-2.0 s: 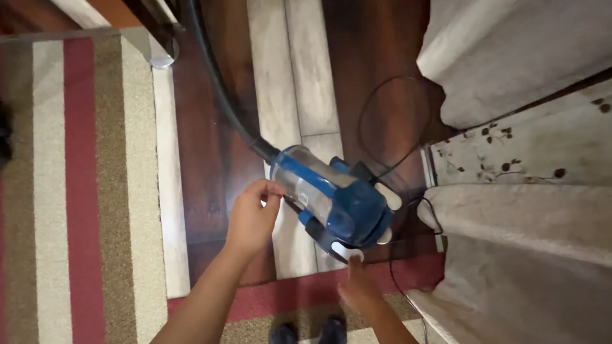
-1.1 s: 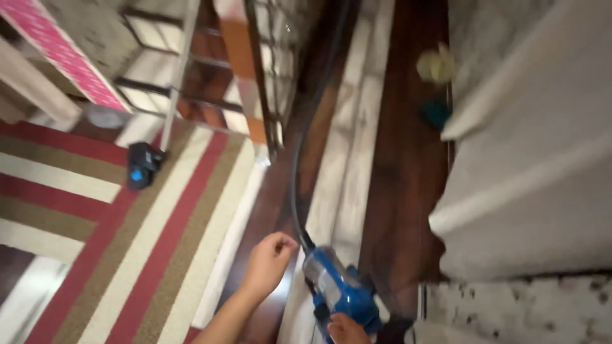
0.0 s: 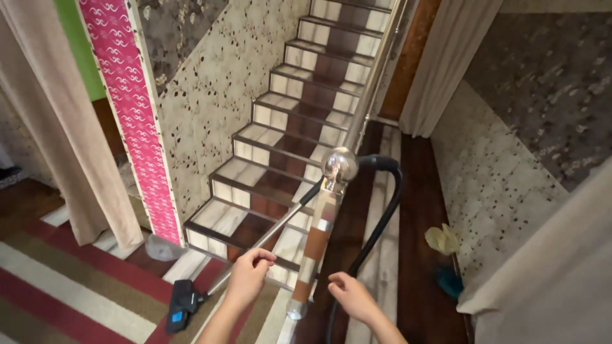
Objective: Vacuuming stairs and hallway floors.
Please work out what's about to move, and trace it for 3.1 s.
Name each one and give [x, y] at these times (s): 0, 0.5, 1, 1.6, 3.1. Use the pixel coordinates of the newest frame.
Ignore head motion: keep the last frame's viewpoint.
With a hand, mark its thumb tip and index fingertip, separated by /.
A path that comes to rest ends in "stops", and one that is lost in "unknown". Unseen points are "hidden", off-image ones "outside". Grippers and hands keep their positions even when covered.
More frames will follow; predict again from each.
vacuum wand with black handle, hose and floor head: [279, 226] [279, 226] [306, 218] [318, 182] [267, 236]
left hand: [265, 262]/[273, 259] [282, 216]/[288, 215] [286, 183]/[290, 183] [280, 187]/[283, 186] [256, 267]/[272, 275]
right hand: [330, 285]/[330, 278] [376, 218]/[376, 210] [371, 219]/[374, 211] [367, 163]/[370, 156] [330, 193]/[327, 187]

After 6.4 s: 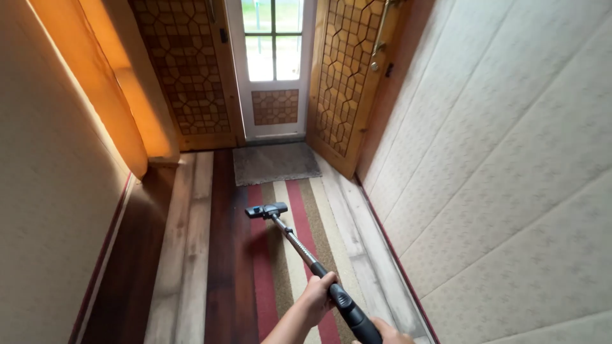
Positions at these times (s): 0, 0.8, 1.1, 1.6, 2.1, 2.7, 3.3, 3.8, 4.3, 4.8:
vacuum wand with black handle, hose and floor head: [312, 262] [322, 259] [335, 272] [337, 283] outside outside [249, 316] [251, 278] [254, 255] [260, 252]
left hand: [337, 279]/[335, 283] [315, 262]/[316, 267] [341, 268]/[338, 273] [367, 304]/[360, 284] outside outside [267, 329]/[253, 286] [249, 339]/[237, 313] [254, 310]/[244, 289] [259, 308]/[245, 284]
right hand: [360, 342]/[369, 320] [337, 343]/[351, 315] outside outside outside outside outside outside outside [275, 296]/[270, 306]

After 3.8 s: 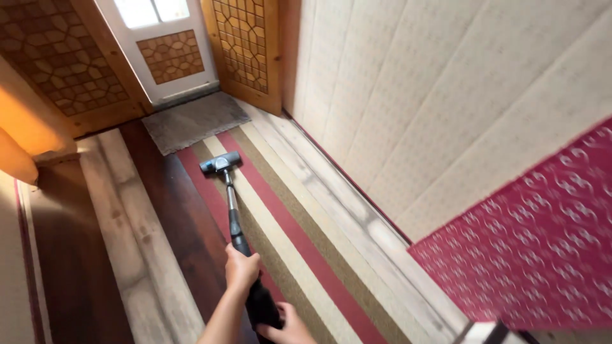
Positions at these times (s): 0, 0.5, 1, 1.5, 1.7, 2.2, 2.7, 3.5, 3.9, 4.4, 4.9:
vacuum wand with black handle, hose and floor head: [233, 212] [227, 192] [230, 188] [229, 174] [234, 175] [233, 179] [252, 232] [230, 184] [208, 147] [222, 158] [274, 209]
left hand: [256, 255]/[235, 244] [249, 234]/[231, 224] [253, 231]/[229, 220] [251, 218]/[231, 211] [262, 216]/[242, 209] [262, 222]/[241, 217] [279, 278]/[250, 274] [260, 216]/[235, 220] [240, 170]/[212, 168] [254, 182]/[229, 184] [302, 224]/[273, 236]
right hand: [261, 329]/[278, 307] [308, 268]/[306, 269] [261, 217]/[260, 228] [239, 192]/[237, 201] [243, 199]/[243, 203] [238, 209]/[240, 211] [244, 260]/[248, 268] [246, 205]/[237, 220] [248, 195]/[235, 204] [253, 202]/[241, 212] [300, 241]/[282, 259]

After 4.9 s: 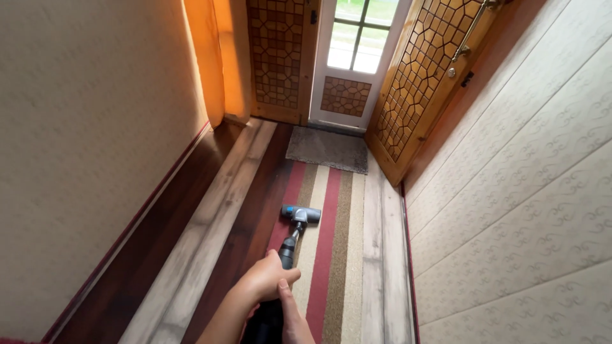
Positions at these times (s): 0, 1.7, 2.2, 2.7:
vacuum wand with black handle, hose and floor head: [290, 244] [298, 224] [286, 257] [316, 184]
left hand: [296, 274]/[273, 263] [299, 259]/[283, 243] [281, 302]/[267, 279] [315, 220]/[300, 202]

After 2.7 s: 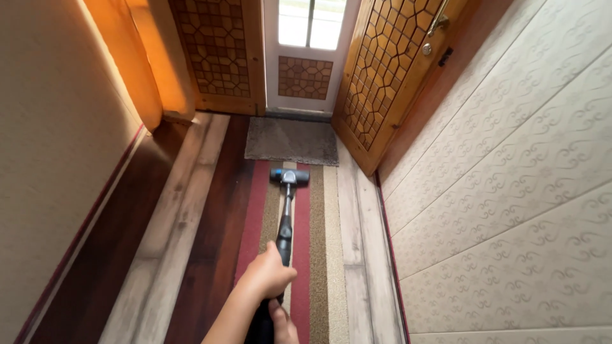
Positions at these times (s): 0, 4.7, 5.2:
vacuum wand with black handle, hose and floor head: [286, 220] [316, 219] [323, 222]
left hand: [290, 273]/[268, 245] [316, 278]/[299, 257] [327, 282]/[308, 258]

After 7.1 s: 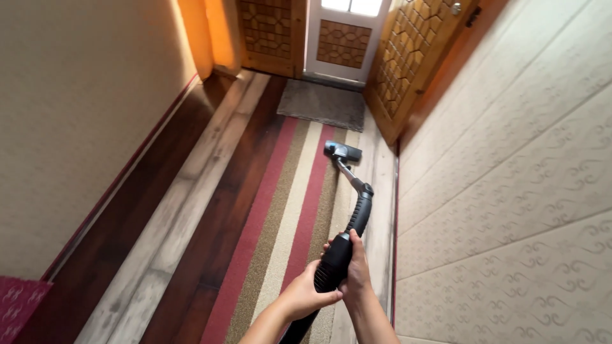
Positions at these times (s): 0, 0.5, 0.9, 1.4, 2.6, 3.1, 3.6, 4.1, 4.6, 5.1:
vacuum wand with black handle, hose and floor head: [359, 185] [327, 196] [278, 269] outside [266, 276] [278, 302] [289, 324] [243, 272] hidden hidden
left hand: [340, 297]/[322, 262] [293, 323]/[277, 291] outside outside outside outside outside outside outside outside
right hand: [354, 232]/[341, 235] [310, 245]/[300, 249] [265, 310]/[250, 318] outside outside unknown

